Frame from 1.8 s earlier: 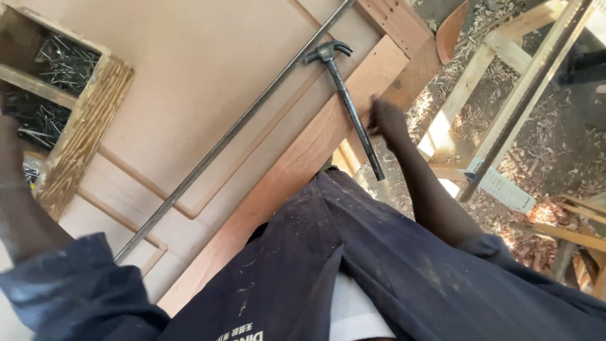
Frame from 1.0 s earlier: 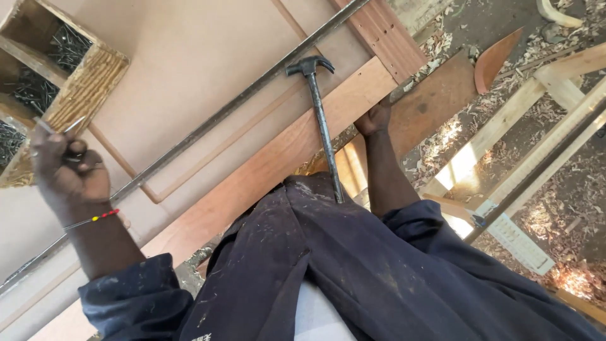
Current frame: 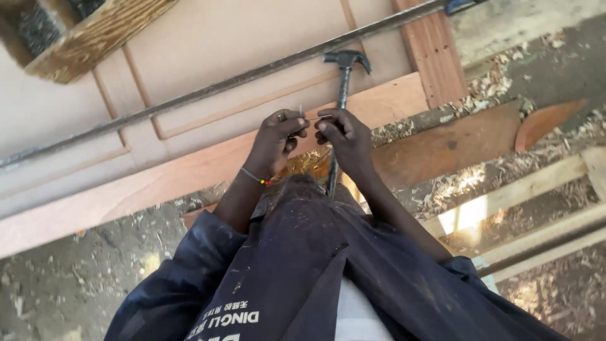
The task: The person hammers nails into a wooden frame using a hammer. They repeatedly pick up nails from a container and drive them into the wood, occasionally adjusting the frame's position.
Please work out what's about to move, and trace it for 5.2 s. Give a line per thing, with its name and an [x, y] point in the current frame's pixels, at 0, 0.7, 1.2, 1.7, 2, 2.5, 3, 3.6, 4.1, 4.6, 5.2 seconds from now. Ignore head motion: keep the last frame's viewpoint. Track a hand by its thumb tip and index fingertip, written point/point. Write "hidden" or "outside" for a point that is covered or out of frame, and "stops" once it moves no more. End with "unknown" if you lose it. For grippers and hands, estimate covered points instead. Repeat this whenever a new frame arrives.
metal claw hammer: [343, 99] [343, 99] [333, 105] [336, 123] [278, 144] [205, 157] [151, 155] [162, 137] [207, 127] [177, 115] [199, 141]
small bunch of nails: [301, 118] [266, 133] [232, 118] [194, 126] [122, 165] [133, 171] [134, 171] [122, 194] [113, 213] [106, 207] [109, 174]
steel nail: [322, 117] [277, 118] [228, 119] [198, 126] [122, 162] [130, 172] [129, 172] [121, 183] stops
left hand: [303, 121]/[299, 120] [270, 122]/[265, 127] [239, 120]/[241, 117] [215, 128]/[212, 128] [139, 154]/[140, 160] [147, 165]/[147, 165] [147, 166]/[146, 168] [102, 183]/[95, 166] [90, 206]/[102, 201] [99, 200]/[105, 196] [109, 178]/[108, 175]
right hand: [323, 123]/[323, 111] [299, 118]/[298, 114] [319, 139]/[335, 128] [325, 177]/[328, 185] [290, 187]/[295, 197] [223, 193]/[237, 199] [170, 206]/[188, 206] [144, 212]/[162, 206] [172, 171]/[177, 174] [156, 180]/[163, 185] [176, 216]/[194, 203]

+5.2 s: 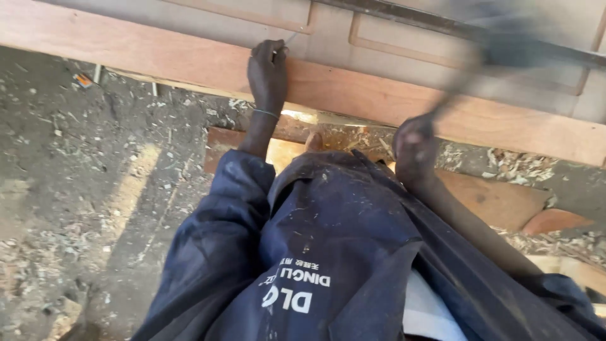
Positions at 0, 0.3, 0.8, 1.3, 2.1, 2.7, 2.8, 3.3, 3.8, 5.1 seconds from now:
metal claw hammer: [464, 76] [380, 59] [375, 75] [456, 67] [357, 80] [349, 57] stops
small bunch of nails: [282, 47] [295, 53] [302, 65] [314, 68] [277, 93] [251, 118] [240, 116] [164, 126] [196, 89] [266, 25]
left hand: [280, 51]/[281, 47] [286, 55]/[290, 55] [306, 63]/[300, 67] [304, 66]/[301, 69] [282, 95]/[284, 90] [265, 122]/[230, 100] [249, 117]/[216, 93] [145, 113]/[150, 105] [177, 72]/[182, 55] outside
right hand: [408, 136]/[403, 132] [394, 118]/[393, 133] [389, 125]/[388, 142] [409, 133]/[405, 138] [389, 109]/[396, 108] outside outside outside outside outside

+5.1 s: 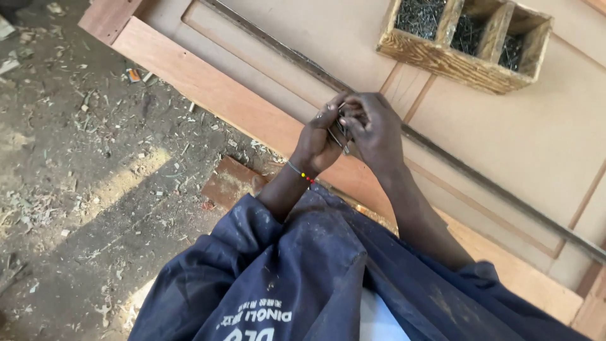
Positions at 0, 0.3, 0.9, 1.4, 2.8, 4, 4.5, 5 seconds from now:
metal claw hammer: [386, 166] [386, 166] [386, 166] [386, 166] outside outside outside outside
small bunch of nails: [339, 131] [303, 95] [269, 117] [224, 105] hidden hidden hidden hidden
left hand: [338, 102]/[346, 89] [292, 75]/[310, 65] [266, 99]/[278, 95] [218, 89]/[226, 89] outside outside outside outside
right hand: [346, 110]/[347, 97] [299, 107]/[300, 106] [348, 69]/[345, 78] [371, 146]/[381, 148] [201, 41]/[203, 51] outside unknown

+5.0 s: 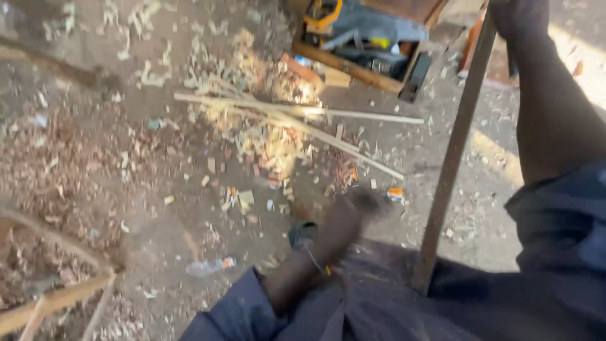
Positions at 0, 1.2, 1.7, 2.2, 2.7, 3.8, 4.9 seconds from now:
metal claw hammer: [512, 62] outside outside outside outside outside outside
left hand: [382, 203]/[385, 201] outside outside outside outside outside outside
right hand: [522, 4]/outside outside outside outside outside outside outside

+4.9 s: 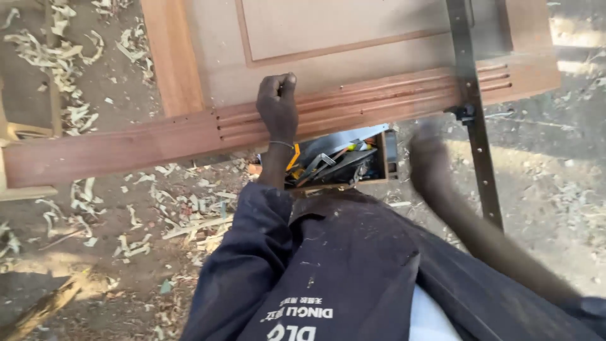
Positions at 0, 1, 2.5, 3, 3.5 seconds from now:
metal claw hammer: [459, 62] [454, 127] [476, 99] [473, 98] [459, 111]
steel nail: hidden [386, 72] [460, 64] [453, 65] [453, 65]
left hand: [287, 79]/[288, 85] [366, 71]/[367, 68] [429, 72]/[426, 75] [375, 45]/[372, 39] [384, 45]/[389, 44]
right hand: [426, 154]/[417, 150] [441, 166]/[432, 179] [475, 138]/[468, 154] [468, 139]/[462, 156] [466, 154]/[466, 161]

